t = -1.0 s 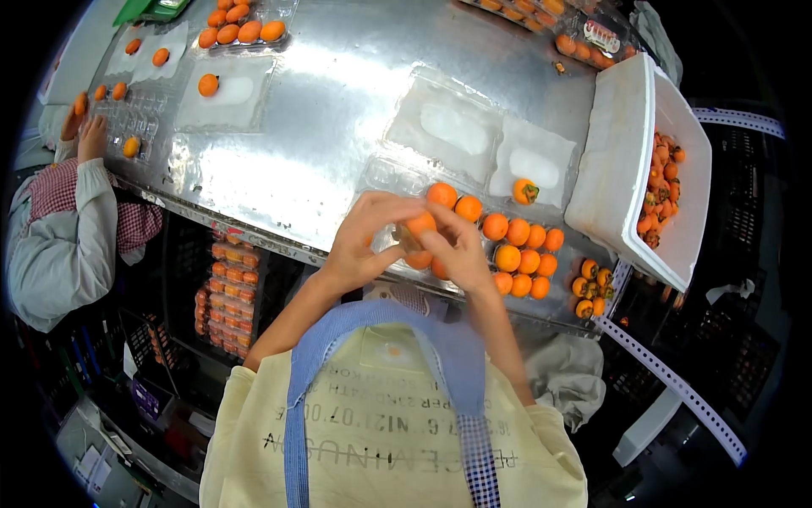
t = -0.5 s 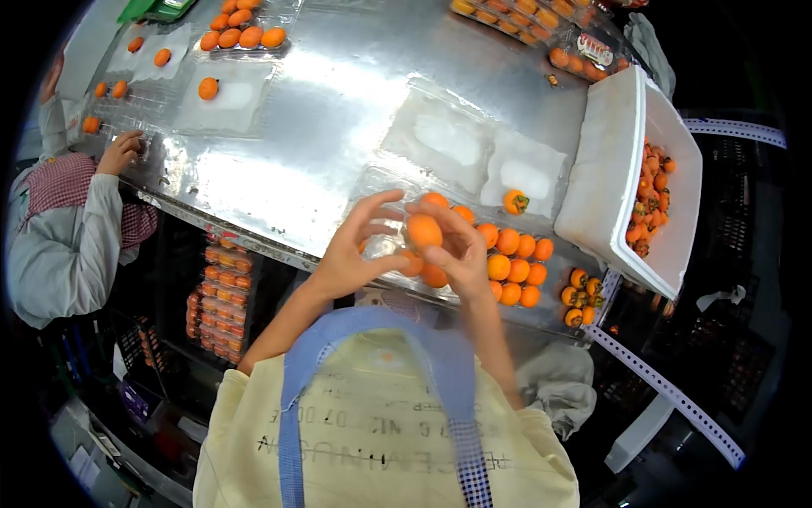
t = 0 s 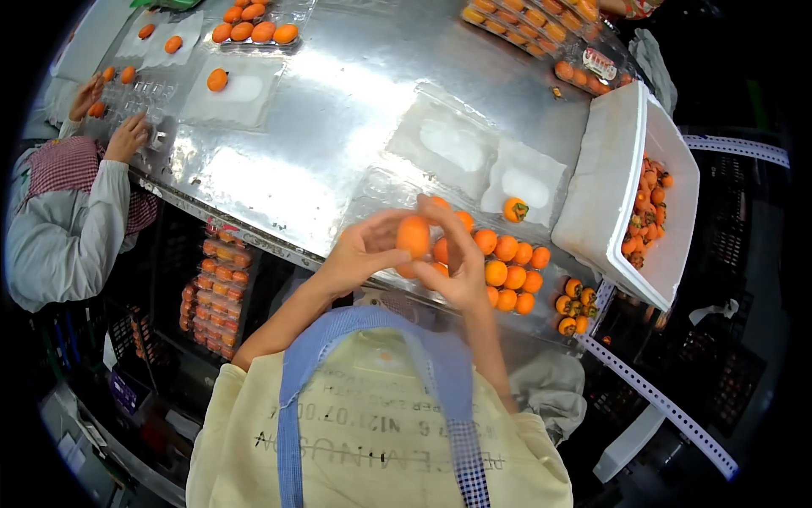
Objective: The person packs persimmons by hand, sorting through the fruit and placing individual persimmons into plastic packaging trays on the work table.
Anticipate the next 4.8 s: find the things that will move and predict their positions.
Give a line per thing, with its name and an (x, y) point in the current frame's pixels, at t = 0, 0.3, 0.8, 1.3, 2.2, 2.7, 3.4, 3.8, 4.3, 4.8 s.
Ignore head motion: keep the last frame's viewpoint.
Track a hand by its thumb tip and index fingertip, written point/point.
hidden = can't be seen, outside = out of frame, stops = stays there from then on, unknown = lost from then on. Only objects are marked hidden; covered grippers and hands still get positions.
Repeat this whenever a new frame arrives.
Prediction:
orange persimmon: (412, 236) (409, 231) (416, 230) (408, 232) (421, 218) (380, 213) (363, 213) stops
left hand: (408, 255)/(415, 214) (407, 257)/(409, 206) (414, 266)/(411, 199) (403, 242)/(408, 206) (381, 227)/(370, 183) (337, 217)/(335, 203) (327, 208)/(329, 199) (333, 209)/(335, 200) (346, 211)/(349, 204) (361, 216)/(362, 203)
right hand: (411, 263)/(425, 210) (431, 247)/(436, 209) (413, 251)/(425, 214) (408, 255)/(423, 212) (442, 216)/(416, 210) (375, 226)/(393, 202) (360, 225)/(374, 203) (372, 220)/(391, 196) (433, 224)/(445, 200) (443, 220)/(455, 201)

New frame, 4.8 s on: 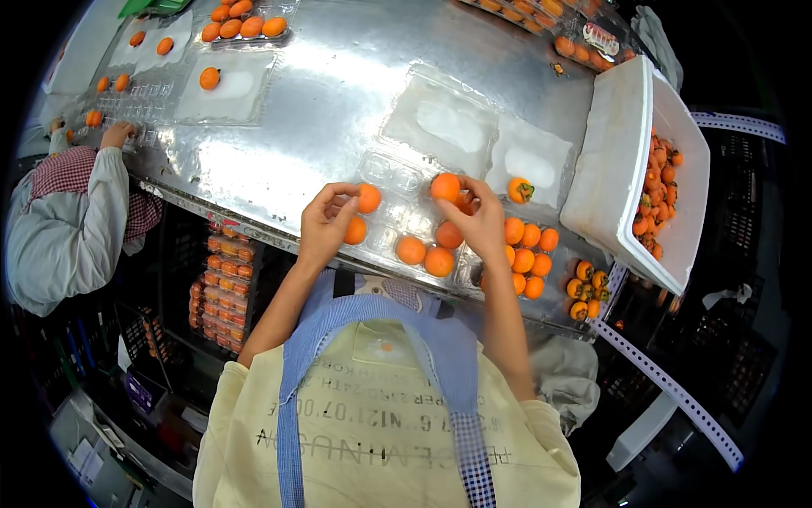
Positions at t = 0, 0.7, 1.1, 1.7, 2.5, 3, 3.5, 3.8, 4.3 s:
orange persimmon: (445, 188) (416, 212) (413, 212) (398, 206) (633, 182) hidden hidden hidden hidden
left hand: (357, 202)/(358, 190) (417, 241)/(417, 192) (413, 237)/(412, 192) (376, 185)/(407, 199) (350, 186)/(358, 181) (356, 190)/(362, 185) (338, 170)/(338, 161) (338, 177)/(339, 168) (342, 178)/(343, 171)
right hand: (443, 204)/(455, 183) (435, 215)/(417, 206) (421, 223)/(417, 197) (407, 233)/(418, 186) (647, 213)/(625, 173) (473, 214)/(481, 195) (481, 209)/(480, 196) (465, 217)/(469, 195) (464, 217)/(471, 184)

